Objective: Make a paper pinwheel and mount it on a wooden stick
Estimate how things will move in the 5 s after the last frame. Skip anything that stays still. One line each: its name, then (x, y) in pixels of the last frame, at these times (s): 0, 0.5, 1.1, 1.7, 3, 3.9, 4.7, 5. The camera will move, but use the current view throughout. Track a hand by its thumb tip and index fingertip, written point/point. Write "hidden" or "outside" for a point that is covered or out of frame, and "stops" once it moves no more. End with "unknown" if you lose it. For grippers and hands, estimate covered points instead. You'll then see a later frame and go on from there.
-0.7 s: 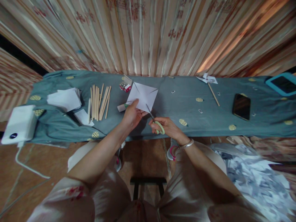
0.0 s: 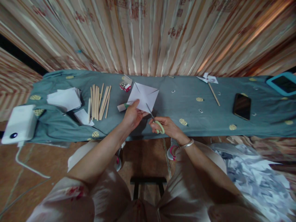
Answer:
white paper square with diagonal slits: (143, 97) (144, 98) (145, 99) (145, 99) (145, 97) (149, 107) (151, 118) (150, 118)
scissors with light green handles: (155, 120) (155, 120) (155, 119) (155, 120) (156, 122) (176, 110) (177, 112) (177, 112)
left hand: (139, 100)/(145, 97) (140, 102)/(147, 98) (141, 102)/(148, 100) (141, 102)/(148, 100) (142, 100)/(147, 97) (147, 107)/(152, 106) (145, 115)/(153, 117) (146, 116)/(153, 120)
right hand: (149, 127)/(151, 127) (150, 125)/(150, 126) (149, 126)/(151, 126) (149, 127)/(151, 126) (149, 128)/(151, 126) (175, 115)/(180, 109) (163, 119)/(158, 112) (155, 122)/(150, 117)

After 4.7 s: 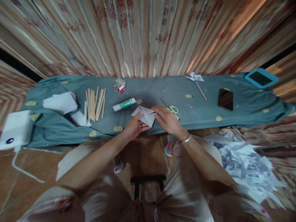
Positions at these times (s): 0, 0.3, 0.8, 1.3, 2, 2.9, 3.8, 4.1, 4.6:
left hand: (140, 113)/(147, 114) (140, 114)/(147, 116) (144, 123)/(148, 120) (139, 133)/(142, 121) (135, 131)/(137, 123) (133, 126)/(135, 124) (133, 128)/(136, 126) (131, 127)/(132, 127) (122, 110)/(121, 102)
right hand: (156, 115)/(151, 109) (149, 119)/(145, 115) (148, 113)/(147, 106) (146, 116)/(148, 106) (146, 116)/(144, 109) (139, 119)/(140, 110) (139, 122)/(139, 110) (139, 122)/(140, 110) (140, 115)/(143, 104)

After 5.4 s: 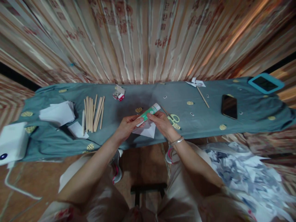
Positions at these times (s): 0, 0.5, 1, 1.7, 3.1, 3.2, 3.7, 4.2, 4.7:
green and white glue stick: (148, 115) (157, 110) (155, 111) (150, 117) (145, 119) (146, 120) (149, 118) (150, 117) (148, 117)
left hand: (146, 119)/(146, 118) (134, 120)/(136, 114) (148, 138)/(150, 129) stops
right hand: (148, 113)/(147, 114) (157, 105)/(156, 111) (148, 115)/(152, 115) (145, 123)/(149, 119) (141, 126)/(145, 121) (141, 126)/(145, 121) (144, 126)/(148, 123) (144, 125)/(149, 121) (142, 124)/(147, 120)

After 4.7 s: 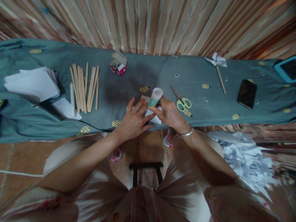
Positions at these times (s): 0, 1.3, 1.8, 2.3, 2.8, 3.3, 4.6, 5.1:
green and white glue stick: (155, 98) (155, 98) (153, 99) (157, 100) (163, 92) (176, 88) (151, 95) (150, 95)
left hand: (152, 126)/(155, 115) (153, 126)/(154, 115) (153, 126)/(152, 117) (152, 126)/(153, 115) (153, 125)/(154, 115) (144, 118)/(143, 96) (138, 108)/(137, 100) (138, 107)/(136, 99)
right hand: (148, 107)/(153, 102) (149, 106)/(153, 102) (148, 107)/(151, 103) (151, 109)/(155, 105) (153, 100)/(158, 97) (173, 85)/(171, 90) (153, 94)/(155, 94) (150, 94)/(151, 97)

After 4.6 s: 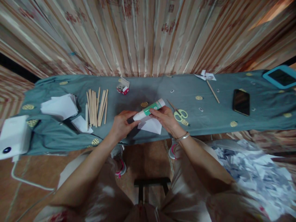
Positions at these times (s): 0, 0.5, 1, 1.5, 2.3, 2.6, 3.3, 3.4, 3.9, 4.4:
green and white glue stick: (149, 110) (148, 110) (145, 112) (135, 112) (123, 108) stops
left hand: (140, 121)/(139, 114) (139, 120)/(138, 113) (138, 120)/(136, 114) (133, 117)/(132, 111) (151, 134)/(152, 129) (151, 132)/(151, 130) (151, 134)/(152, 131) (151, 134)/(154, 131) (151, 134)/(153, 133) (151, 134)/(153, 133)
right hand: (150, 109)/(153, 109) (148, 110)/(150, 111) (142, 113)/(143, 114) (141, 114)/(143, 112) (163, 132)/(153, 125) (159, 136)/(153, 126) (156, 128)/(155, 130) (156, 128)/(155, 130) (155, 127)/(155, 129) (155, 128)/(155, 127)

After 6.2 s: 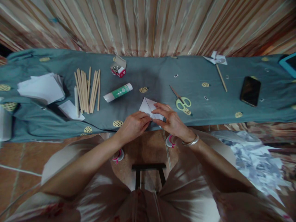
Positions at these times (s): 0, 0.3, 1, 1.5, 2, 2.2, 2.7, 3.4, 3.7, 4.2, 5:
left hand: (150, 122)/(152, 121) (149, 122)/(151, 121) (150, 122)/(151, 121) (142, 114)/(144, 113) (149, 123)/(149, 122) (148, 123)/(147, 123) (148, 125)/(149, 124) stops
right hand: (154, 119)/(151, 114) (154, 120)/(150, 115) (159, 119)/(152, 110) (160, 117)/(155, 111) (157, 124)/(154, 114) (159, 122)/(155, 116) (155, 118)/(155, 120) (151, 115)/(151, 117) (151, 114)/(151, 116) (151, 116)/(152, 115) (152, 119)/(150, 118)

